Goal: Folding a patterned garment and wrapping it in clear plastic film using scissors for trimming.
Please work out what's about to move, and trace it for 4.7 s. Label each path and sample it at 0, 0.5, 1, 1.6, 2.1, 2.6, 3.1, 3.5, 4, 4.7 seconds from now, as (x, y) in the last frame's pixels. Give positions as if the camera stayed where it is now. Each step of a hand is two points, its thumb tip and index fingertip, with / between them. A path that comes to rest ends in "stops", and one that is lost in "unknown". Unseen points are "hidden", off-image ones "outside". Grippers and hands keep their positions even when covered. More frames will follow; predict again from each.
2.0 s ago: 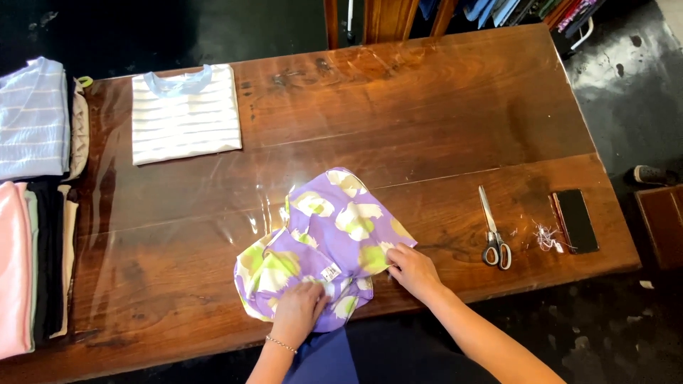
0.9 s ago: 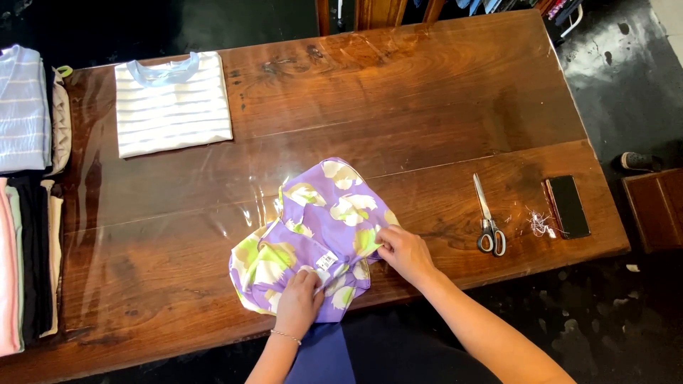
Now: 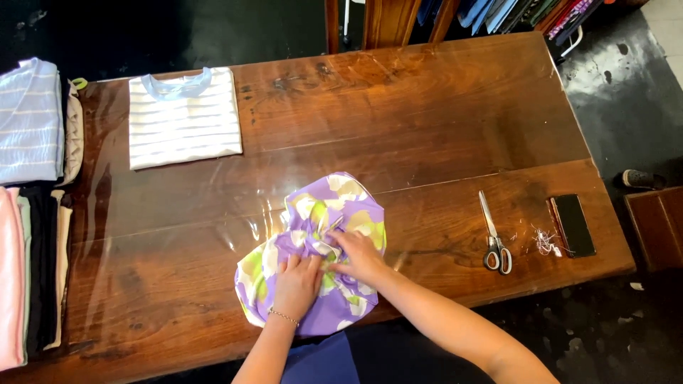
purple floral patterned top: (320, 247) (316, 252) (316, 252) (316, 252) (313, 255) (336, 272) (346, 252) (346, 249) (366, 275) (381, 242)
left hand: (320, 274)/(320, 262) (272, 293)/(277, 289) (291, 275)/(278, 271) (295, 286)/(299, 273) (323, 308)/(318, 299) (264, 254)/(268, 254) (298, 244)/(297, 230) (340, 284)/(320, 252) (336, 224)/(339, 239) (248, 214)/(242, 200)
right hand: (326, 269)/(324, 236) (334, 203)/(328, 187) (351, 221)/(360, 202) (359, 278)/(353, 241) (359, 281)/(359, 275) (382, 232)/(370, 211) (385, 223)/(387, 216) (360, 257)/(360, 256) (378, 245)/(372, 207) (442, 179)/(434, 189)

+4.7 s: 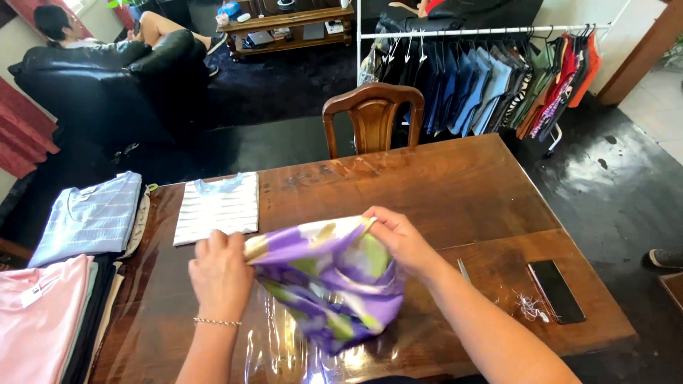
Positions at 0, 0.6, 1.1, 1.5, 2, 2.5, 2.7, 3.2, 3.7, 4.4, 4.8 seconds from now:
purple floral patterned top: (333, 277) (336, 262) (327, 281) (328, 275) (303, 259) (294, 241) (278, 221) (301, 215) (324, 207) (441, 182) (411, 189)
left hand: (241, 259)/(238, 249) (294, 253)/(301, 240) (257, 294)/(254, 290) (275, 311)/(275, 301) (205, 215)/(219, 184) (190, 204)/(192, 170) (126, 171)/(113, 143) (177, 165)/(176, 123) (201, 109)/(208, 109) (374, 61)/(372, 67) (323, 128)/(337, 131)
right hand: (364, 223)/(360, 231) (397, 222)/(395, 225) (371, 255)/(362, 221) (375, 228)/(376, 187) (396, 184)/(399, 140) (394, 152)/(422, 116) (406, 137)/(424, 114) (417, 126)/(402, 106) (424, 144)/(433, 146) (537, 174)/(547, 175) (367, 252)/(378, 253)

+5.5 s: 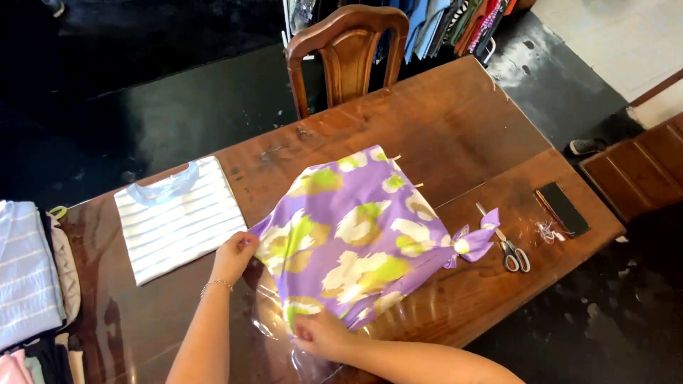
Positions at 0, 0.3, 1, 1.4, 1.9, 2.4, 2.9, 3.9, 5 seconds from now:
purple floral patterned top: (347, 237) (325, 253) (322, 257) (324, 254) (323, 253) (326, 256) (326, 254) (327, 258) (330, 241)
left hand: (255, 244)/(257, 244) (215, 262)/(223, 250) (258, 316)/(248, 331) (269, 330)/(265, 334) (266, 342)/(262, 345) (262, 323)/(267, 331) (258, 325)/(257, 347) (221, 278)/(216, 278) (236, 256)/(237, 263)
right hand: (295, 341)/(300, 335) (281, 374)/(264, 356) (405, 248)/(415, 245) (407, 249)/(419, 242) (416, 238)/(432, 247) (401, 238)/(420, 241) (407, 218)/(416, 231) (399, 187)/(394, 189) (370, 176)/(370, 174)

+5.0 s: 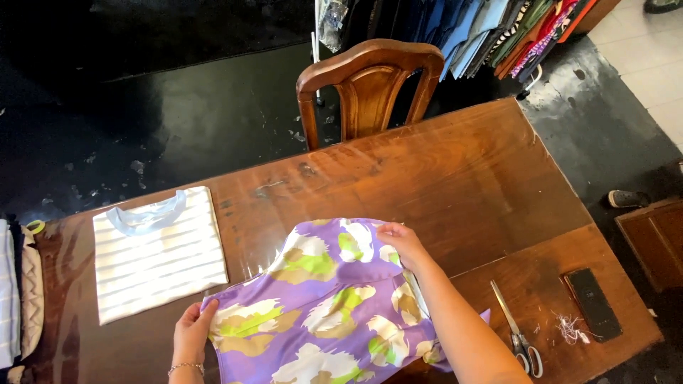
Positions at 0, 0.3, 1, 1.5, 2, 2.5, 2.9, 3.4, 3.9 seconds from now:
right hand: (376, 236)/(377, 233) (386, 229)/(374, 207) (396, 234)/(398, 242) (386, 263)/(402, 262) (396, 299)/(397, 288) (408, 285)/(414, 274) (394, 254)/(400, 255) (392, 245)/(403, 248) (400, 234)/(405, 243)

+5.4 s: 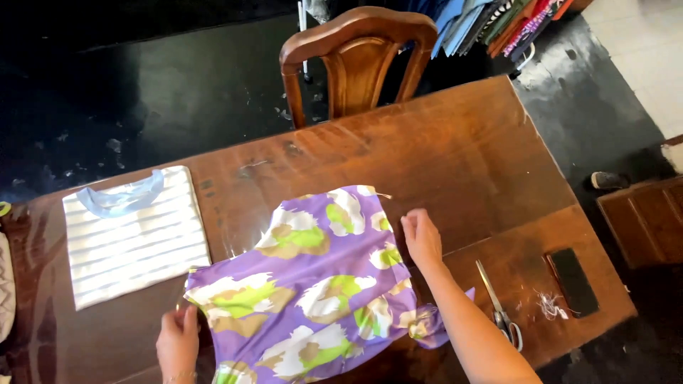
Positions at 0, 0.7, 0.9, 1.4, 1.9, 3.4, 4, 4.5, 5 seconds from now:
left hand: (192, 310)/(185, 321) (229, 330)/(222, 334) (237, 333)/(218, 339) (255, 351)/(239, 349) (251, 352)/(252, 351) (225, 351)/(237, 347) (228, 361)/(230, 359) (223, 342)/(230, 358) (230, 349)/(216, 371)
right hand: (406, 219)/(410, 218) (389, 261)/(402, 260) (397, 257)/(406, 259) (396, 265)/(403, 266) (398, 256)/(402, 257) (395, 254)/(408, 269) (397, 254)/(415, 266) (393, 253)/(407, 265) (399, 263)/(416, 274)

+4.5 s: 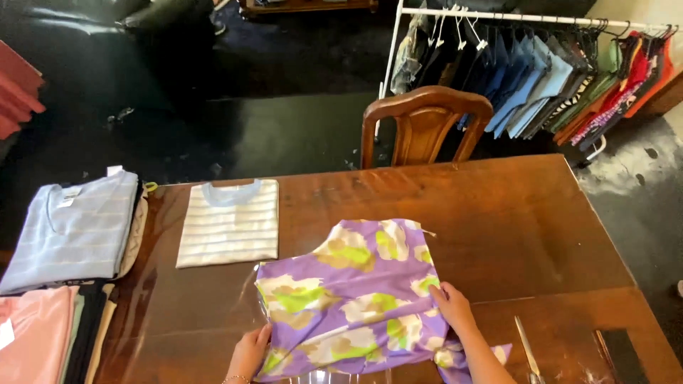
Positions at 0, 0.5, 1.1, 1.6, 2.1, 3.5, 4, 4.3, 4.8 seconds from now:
left hand: (269, 327)/(270, 346) (272, 337)/(257, 353) (260, 367)/(243, 377) (257, 366)/(248, 377) (250, 368)/(247, 368) (253, 368)/outside (275, 373)/(264, 362) (310, 382)/(319, 370) (317, 372)/(318, 367)
right hand: (431, 286)/(443, 301) (435, 296)/(450, 310) (438, 301)/(456, 314) (434, 309)/(453, 320) (443, 295)/(442, 289) (456, 340)/(463, 354) (453, 343)/(458, 351) (455, 346)/(459, 353) (451, 347)/(455, 348)

